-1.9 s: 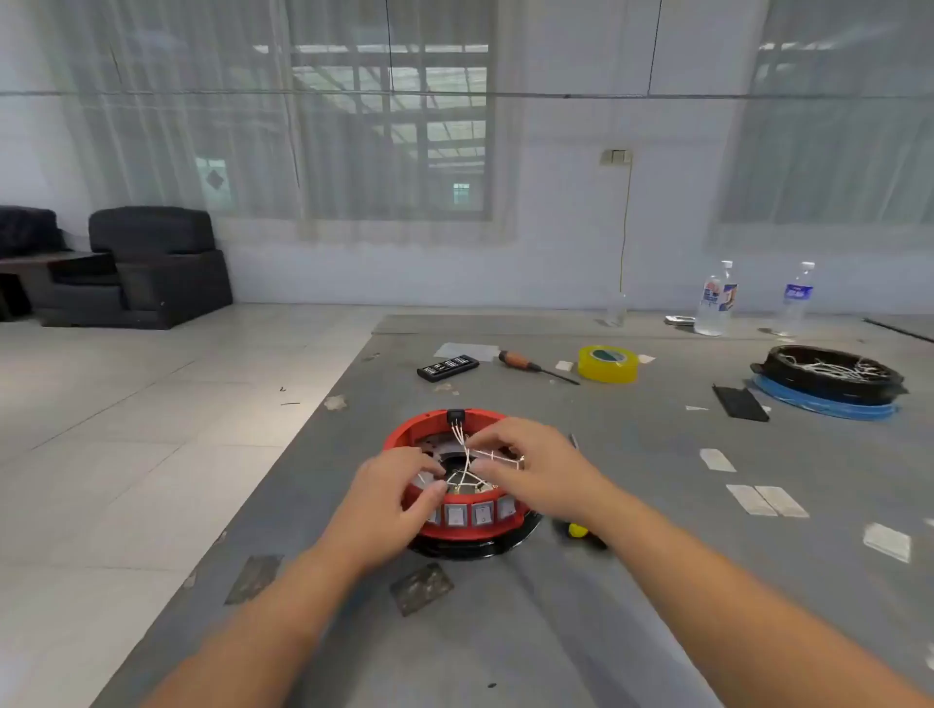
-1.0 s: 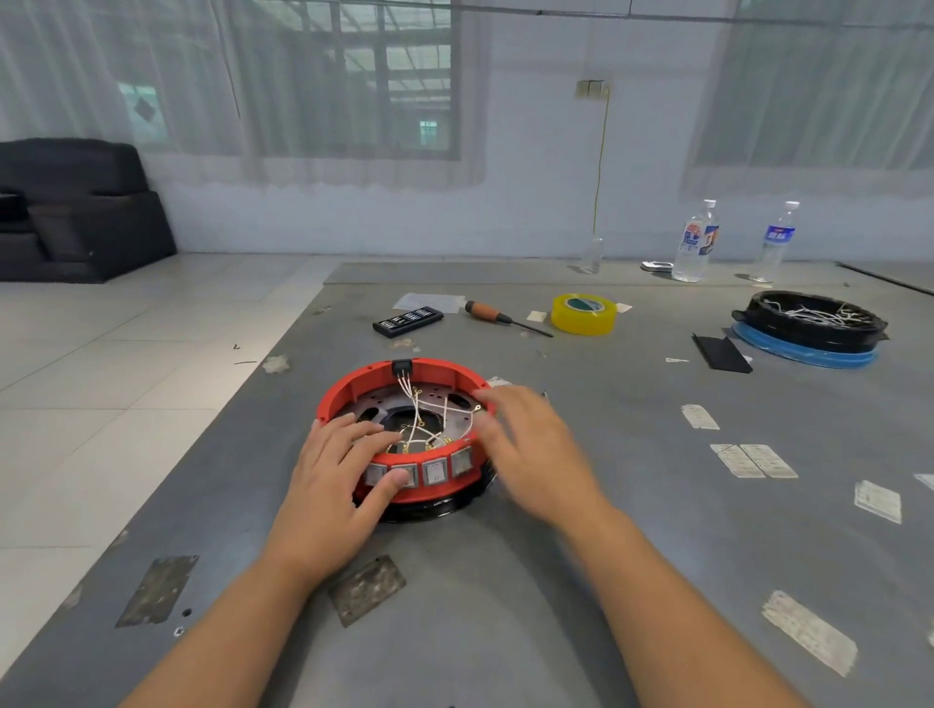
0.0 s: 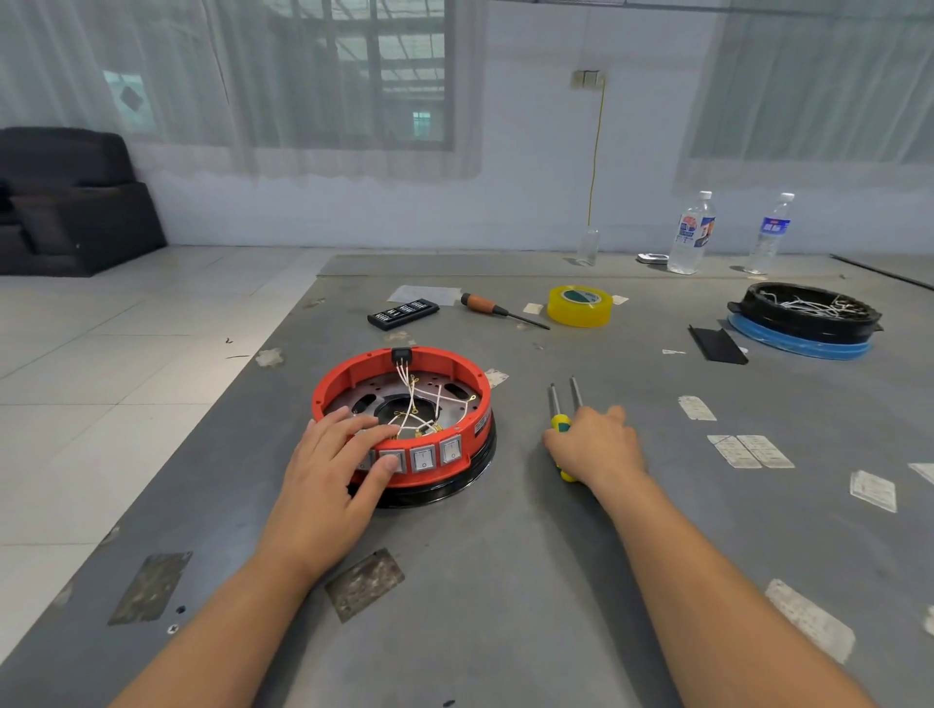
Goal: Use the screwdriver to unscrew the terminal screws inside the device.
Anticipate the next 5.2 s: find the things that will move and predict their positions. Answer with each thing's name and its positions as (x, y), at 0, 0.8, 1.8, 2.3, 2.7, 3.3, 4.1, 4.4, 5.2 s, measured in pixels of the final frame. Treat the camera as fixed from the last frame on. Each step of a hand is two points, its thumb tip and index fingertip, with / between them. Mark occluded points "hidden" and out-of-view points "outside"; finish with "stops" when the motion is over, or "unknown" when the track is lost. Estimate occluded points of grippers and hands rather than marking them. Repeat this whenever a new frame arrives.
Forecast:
red and black round device: (404, 423) (400, 414) (393, 377) (371, 354) (332, 349) (315, 339) (293, 340) (294, 339) (281, 340)
teal and black screwdriver: (579, 409) (518, 427) (465, 449) (444, 443) (456, 428) (421, 437) (401, 450) (400, 450) (383, 459)
left hand: (390, 455)/(392, 426) (412, 477)/(396, 436) (384, 440)/(361, 415) (386, 419)/(329, 410) (355, 406)/(293, 402) (333, 413)/(268, 391) (323, 418)/(254, 399) (323, 420)/(248, 394) (317, 422)/(244, 402)
right hand: (554, 427)/(581, 429) (505, 379)/(499, 408) (460, 395)/(454, 407) (448, 377)/(449, 388) (467, 400)/(467, 388) (456, 463)/(450, 451) (445, 471)/(421, 438) (444, 467)/(419, 437) (426, 476)/(406, 445)

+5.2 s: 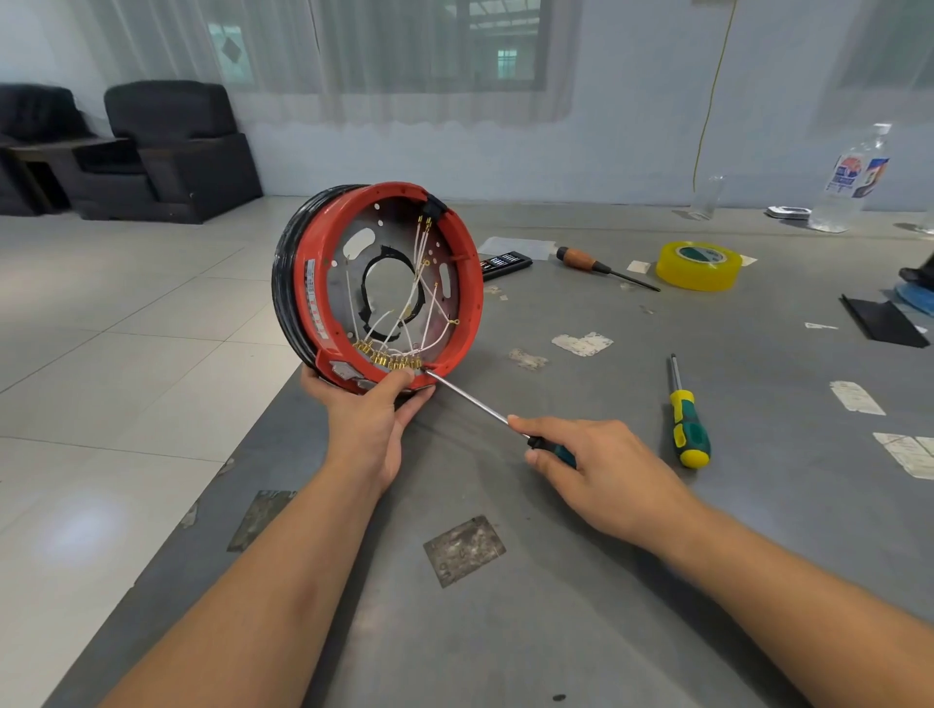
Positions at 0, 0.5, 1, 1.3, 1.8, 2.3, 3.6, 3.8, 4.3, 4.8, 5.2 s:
red and black round device: (381, 288) (396, 290) (395, 289) (397, 289) (387, 289) (392, 289) (404, 289) (402, 289) (387, 285) stops
teal and black screwdriver: (525, 435) (517, 434) (528, 432) (536, 432) (543, 413) (542, 419) (539, 421) (535, 431) (527, 432) (535, 428) (532, 427)
left hand: (414, 376)/(343, 349) (422, 378)/(353, 345) (421, 379)/(351, 347) (413, 363)/(348, 343) (395, 354)/(345, 342) (389, 353)/(350, 334) (393, 362)/(352, 330) (393, 361)/(351, 331) (396, 360)/(351, 349) stops
right hand: (530, 446)/(508, 410) (518, 441)/(497, 416) (533, 444)/(509, 410) (546, 456)/(542, 416) (564, 425)/(547, 405) (565, 438)/(557, 421) (565, 438)/(553, 419) (556, 447)/(552, 433) (547, 454)/(542, 438) (559, 445)/(551, 430) (558, 444)/(549, 421)

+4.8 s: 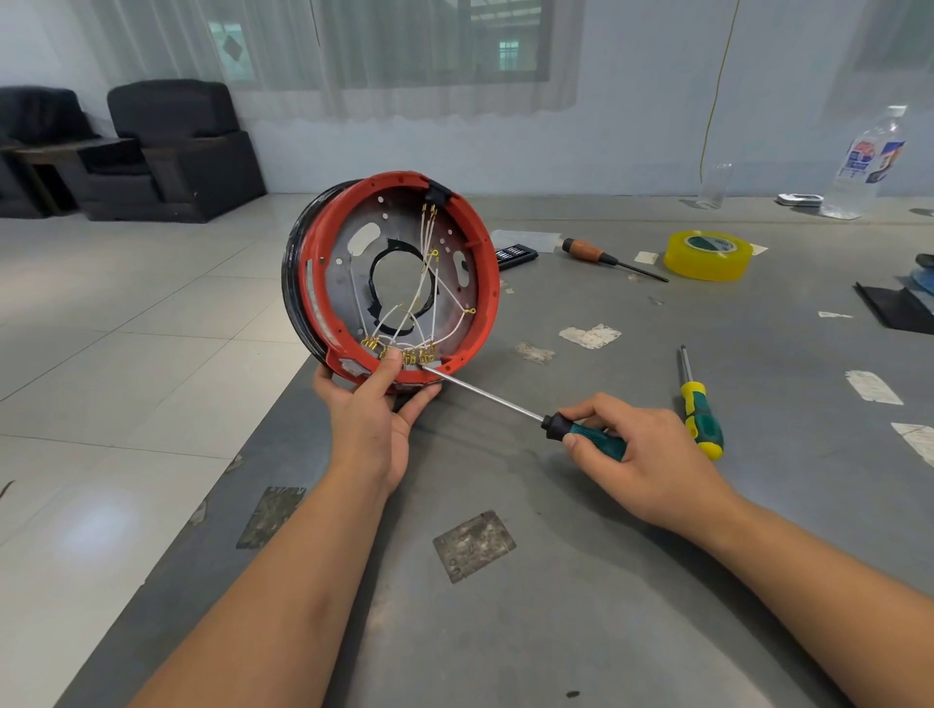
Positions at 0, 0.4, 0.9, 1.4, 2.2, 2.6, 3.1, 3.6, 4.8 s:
red and black round device: (393, 280) (391, 279) (376, 279) (361, 278) (382, 277) (410, 274) (414, 275) (426, 279) (411, 277)
teal and black screwdriver: (544, 422) (541, 421) (528, 435) (509, 442) (542, 413) (558, 406) (560, 406) (558, 411) (544, 423)
left hand: (403, 354)/(357, 345) (406, 358)/(352, 341) (406, 359)/(357, 353) (404, 360)/(353, 360) (402, 357)/(359, 347) (408, 359)/(377, 338) (405, 361)/(386, 346) (402, 365)/(360, 346) (395, 360)/(360, 353)
right hand: (569, 439)/(561, 424) (567, 438)/(558, 414) (544, 456)/(537, 434) (523, 454)/(512, 460) (564, 429)/(548, 408) (590, 420)/(565, 403) (583, 423)/(568, 408) (581, 424)/(563, 408) (562, 438)/(546, 418)

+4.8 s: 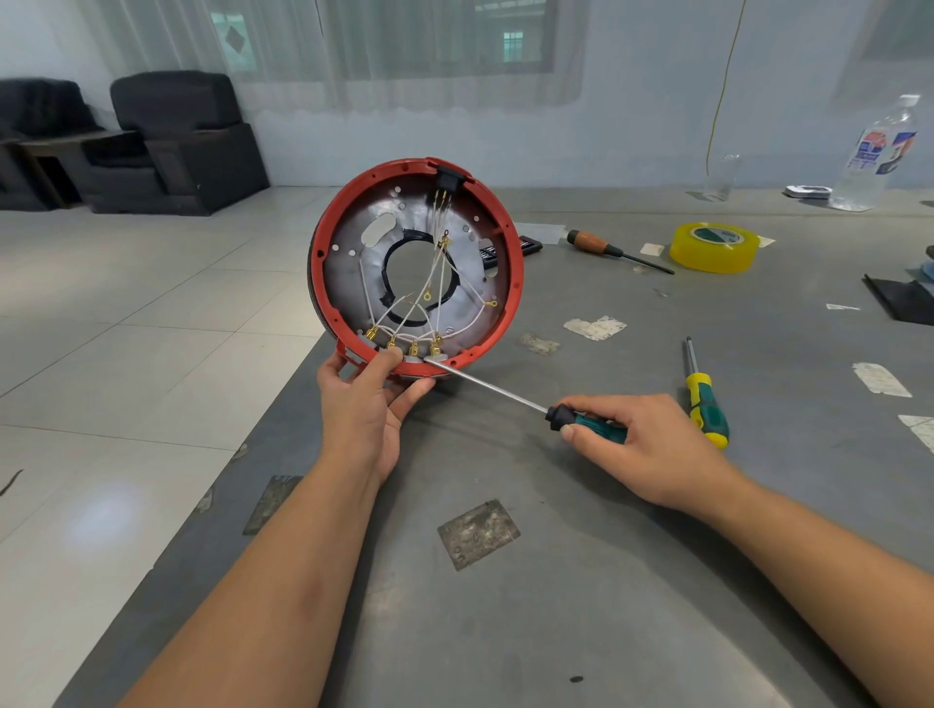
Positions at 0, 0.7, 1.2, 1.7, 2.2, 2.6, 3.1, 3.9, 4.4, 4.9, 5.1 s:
red and black round device: (416, 267) (396, 266) (388, 264) (413, 266) (410, 271) (423, 279) stops
teal and black screwdriver: (549, 413) (534, 415) (540, 413) (545, 412) (550, 415) (553, 417) (559, 406) (557, 367) (561, 355) stops
left hand: (400, 350)/(364, 343) (398, 348)/(362, 350) (398, 353)/(342, 335) (405, 355)/(363, 337) (385, 340)/(363, 349) (372, 338)/(349, 346) (392, 338)/(366, 349) (400, 362)/(359, 334) (399, 363)/(348, 340) stops
right hand: (567, 428)/(551, 408) (553, 426)/(535, 415) (560, 426)/(543, 410) (566, 426)/(550, 405) (571, 428)/(554, 405) (574, 426)/(559, 407) (580, 412)/(560, 389) (607, 366)/(603, 334) (621, 332)/(645, 327) stops

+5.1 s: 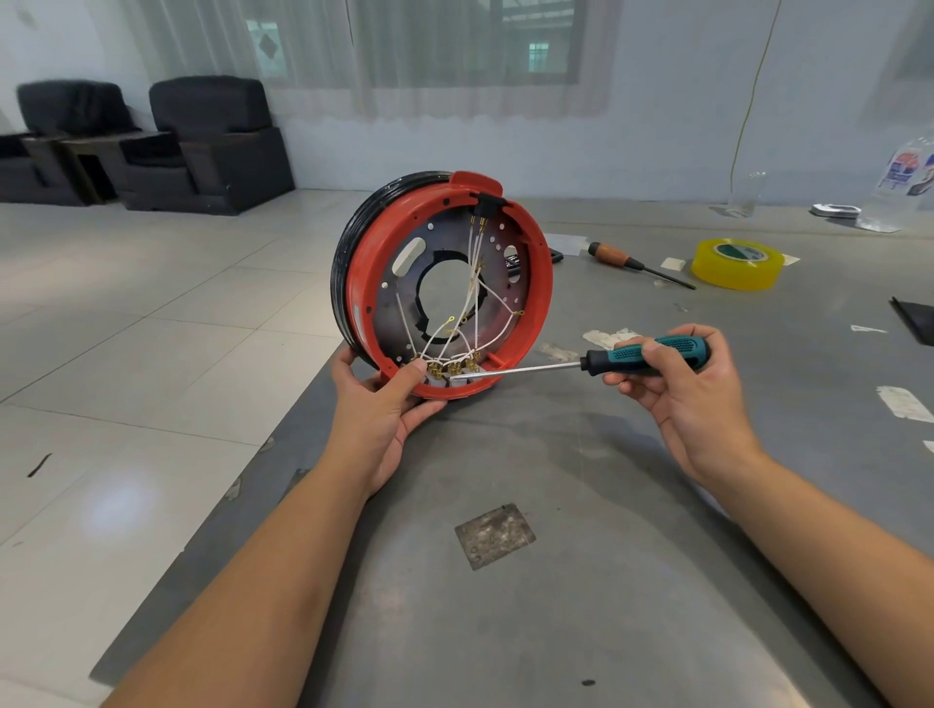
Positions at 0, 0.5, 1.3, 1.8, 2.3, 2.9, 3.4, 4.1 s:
red and black round device: (442, 285) (443, 285) (436, 285) (423, 282) (419, 279) (423, 280) (429, 280) (410, 279)
teal and black screwdriver: (584, 363) (581, 362) (570, 406) (572, 407) (570, 405) (569, 410) (572, 411) (562, 419)
right hand: (643, 343)/(665, 334) (641, 347)/(660, 335) (597, 411)/(581, 393) (602, 410)/(584, 398) (598, 406)/(582, 397) (595, 409)/(579, 399) (601, 408)/(579, 401) (588, 421)/(576, 411)

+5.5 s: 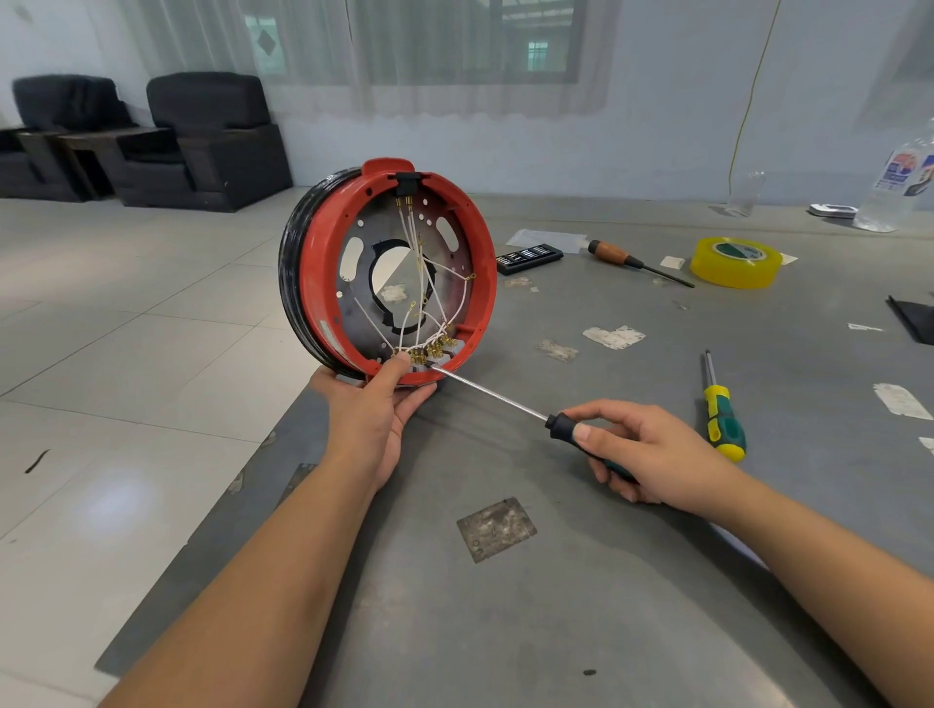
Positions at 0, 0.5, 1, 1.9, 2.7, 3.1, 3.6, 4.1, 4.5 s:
red and black round device: (390, 273) (381, 277) (394, 275) (422, 270) (423, 270) (399, 267) (390, 273) (400, 268) (408, 270)
left hand: (408, 358)/(361, 353) (401, 349)/(367, 349) (409, 351)/(376, 352) (408, 354)/(380, 333) (402, 351)/(392, 346) (392, 348)/(389, 350) (392, 350)/(384, 354) (392, 348)/(381, 344) (400, 350)/(383, 347)
right hand: (574, 427)/(557, 421) (567, 435)/(552, 440) (559, 426)/(538, 419) (589, 420)/(569, 415) (589, 424)/(563, 415) (570, 425)/(546, 415) stops

